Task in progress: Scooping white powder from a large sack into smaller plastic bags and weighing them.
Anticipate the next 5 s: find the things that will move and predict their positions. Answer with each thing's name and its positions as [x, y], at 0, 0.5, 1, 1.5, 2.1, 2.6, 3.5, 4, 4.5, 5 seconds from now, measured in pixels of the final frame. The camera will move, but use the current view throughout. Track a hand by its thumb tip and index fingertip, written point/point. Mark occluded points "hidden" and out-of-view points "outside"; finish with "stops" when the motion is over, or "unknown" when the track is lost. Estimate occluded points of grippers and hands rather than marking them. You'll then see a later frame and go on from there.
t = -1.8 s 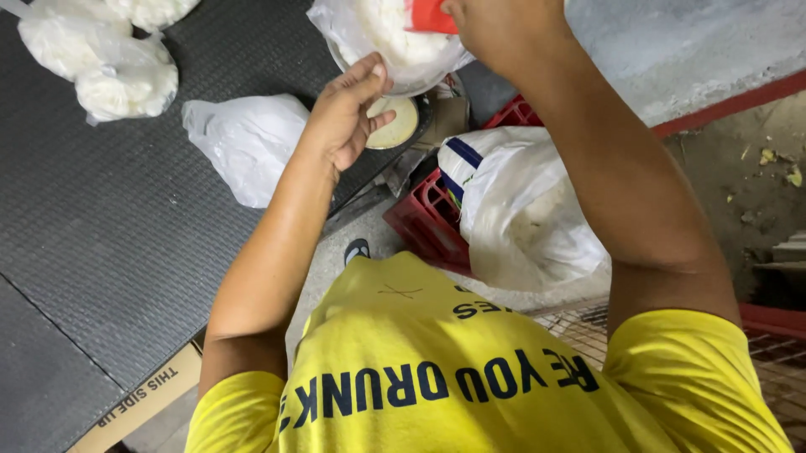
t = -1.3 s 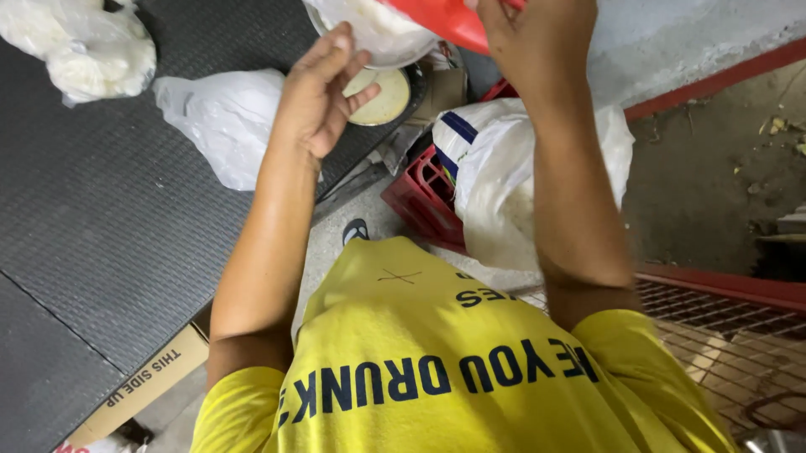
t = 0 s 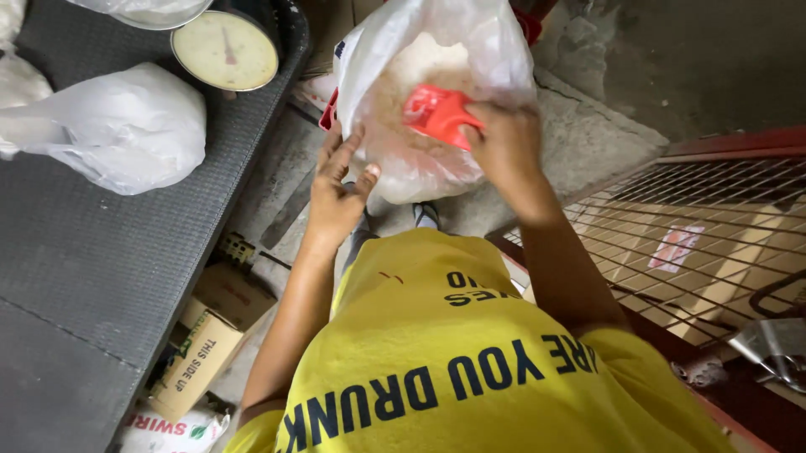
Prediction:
red plastic scoop: [441, 115] [413, 110] [430, 117] [453, 124] outside hidden hidden hidden outside [504, 124]
left hand: [375, 168]/[363, 130] [381, 168]/[356, 125] [377, 167]/[356, 126] [360, 157]/[342, 119] [101, 58]/[30, 19] [111, 28]/[82, 3] [93, 34]/[86, 0] [95, 36]/[94, 3] [113, 41]/outside [337, 130]/[330, 85]
right hand: [464, 127]/[470, 104] [431, 124]/[432, 109] [452, 132]/[456, 113] [489, 144]/[496, 133] outside unknown

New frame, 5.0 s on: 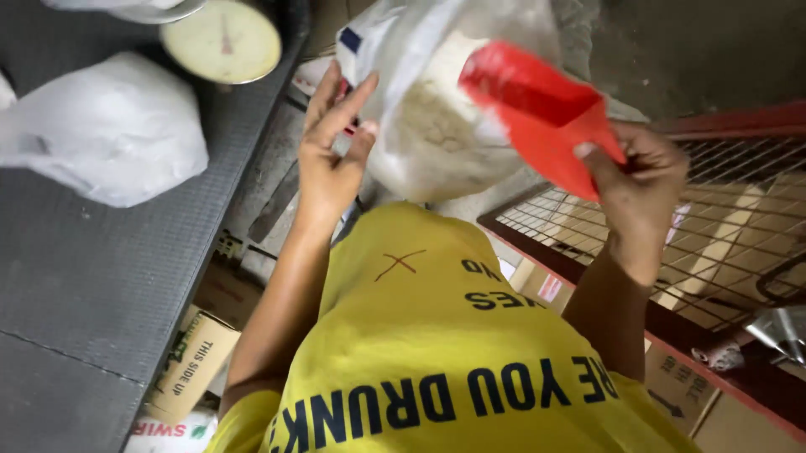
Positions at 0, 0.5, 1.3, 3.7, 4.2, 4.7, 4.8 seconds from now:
red plastic scoop: [544, 116] [463, 88] [455, 94] hidden hidden hidden outside
left hand: [373, 126]/[370, 79] [405, 143]/[400, 93] [418, 129]/[406, 84] [192, 33]/outside [192, 31]/outside [243, 70]/[212, 15] [269, 82]/[239, 24]
right hand: [582, 140]/[591, 127] [479, 116]/[483, 70] [472, 108]/[475, 74] unknown

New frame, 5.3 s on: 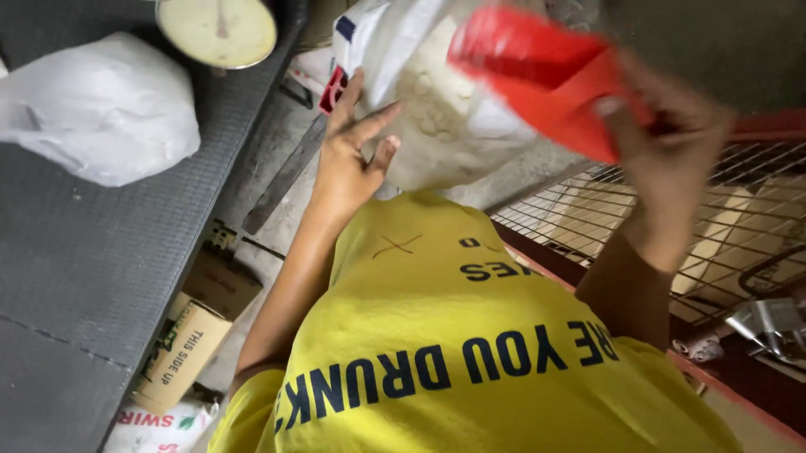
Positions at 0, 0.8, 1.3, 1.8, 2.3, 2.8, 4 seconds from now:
red plastic scoop: [548, 82] [438, 93] [423, 89] [427, 98] [465, 109] [410, 31] outside
left hand: [396, 144]/[401, 107] [408, 162]/[391, 103] [410, 160]/[391, 102] [412, 163]/[390, 104] [396, 139]/[376, 84] [260, 95]/[218, 43] [206, 42]/outside
right hand: [603, 98]/[626, 67] [464, 106]/[452, 74] [441, 112]/[436, 76] [444, 116]/[440, 80] [496, 138]/[512, 96] [463, 71]/outside outside

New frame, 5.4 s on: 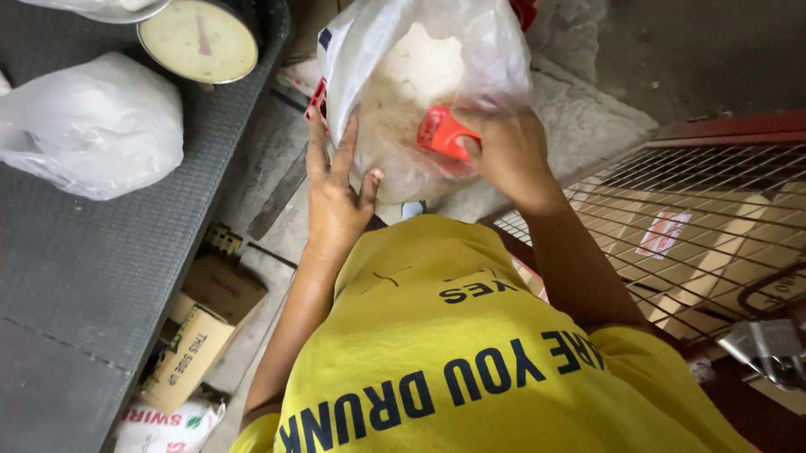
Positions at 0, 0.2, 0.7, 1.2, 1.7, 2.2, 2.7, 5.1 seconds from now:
red plastic scoop: [446, 133] [414, 137] [416, 129] [408, 126] [400, 125] [431, 128] [438, 106] hidden
large white sack of powder: [426, 88] [426, 88] [425, 99] [426, 96] [427, 95] [427, 81] [387, 81] [387, 81]
left hand: [380, 174]/[356, 113] [392, 171]/[372, 119] [375, 195]/[377, 194] [373, 200]/[378, 198] [376, 202]/[381, 196] [380, 201]/[386, 199] [358, 186]/[354, 170] [135, 59]/[110, 7]
right hand: [461, 140]/[450, 108] [429, 149]/[417, 122] [434, 143]/[420, 112] [429, 138]/[413, 108] [422, 134]/[412, 104] [454, 142]/[451, 109] [486, 129]/[496, 83] unknown

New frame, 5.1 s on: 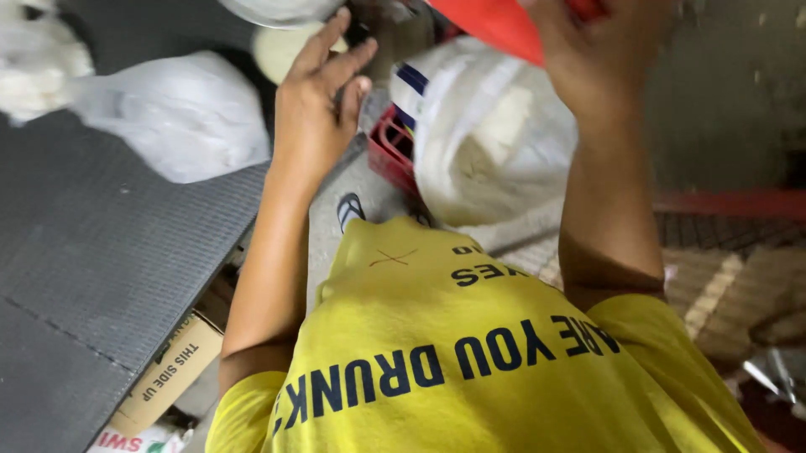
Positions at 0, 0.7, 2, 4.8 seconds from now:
red plastic scoop: hidden [509, 164] [467, 157] [491, 38]
left hand: [362, 87]/[371, 46] [459, 203]/[465, 151] [461, 199]/[464, 153] [297, 71]/[273, 8]

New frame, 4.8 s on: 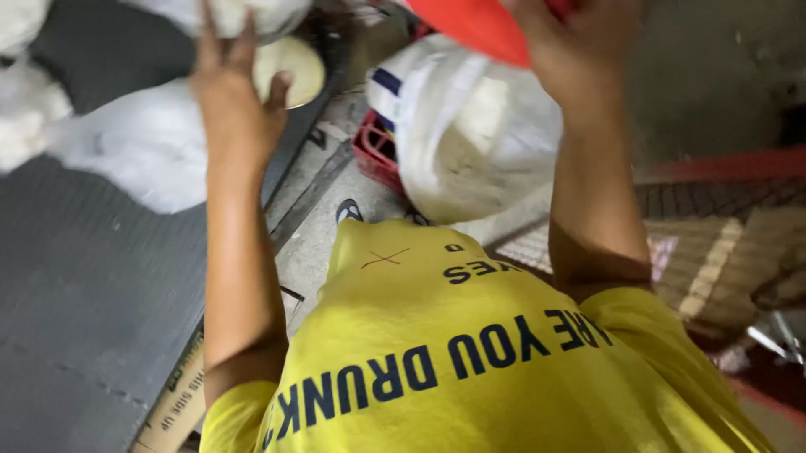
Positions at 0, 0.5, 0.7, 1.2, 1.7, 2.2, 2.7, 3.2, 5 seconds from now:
red plastic scoop: [485, 25] [507, 153] [485, 138] [485, 138] [485, 138] [481, 138] [535, 152] [503, 150] hidden
large white sack of powder: [469, 128] [469, 128] [473, 127] [482, 111] [519, 120] [513, 127] [510, 125] [507, 125] [478, 139]
left hand: [288, 81]/[258, 20] [485, 167]/[456, 108] [475, 167]/[448, 115] [421, 144]/[414, 144] [462, 148]/[460, 142] [449, 159]/[448, 139] [452, 165]/[451, 142] [451, 170]/[451, 148] [291, 51]/[244, 15]
right hand: [545, 13]/[558, 23] [542, 184]/[543, 152] [579, 156]/[590, 135] [552, 112]/[552, 110] [615, 153]/[631, 147] [492, 177]/[503, 159] [562, 160]/[573, 143] [521, 171]/[531, 154] unknown

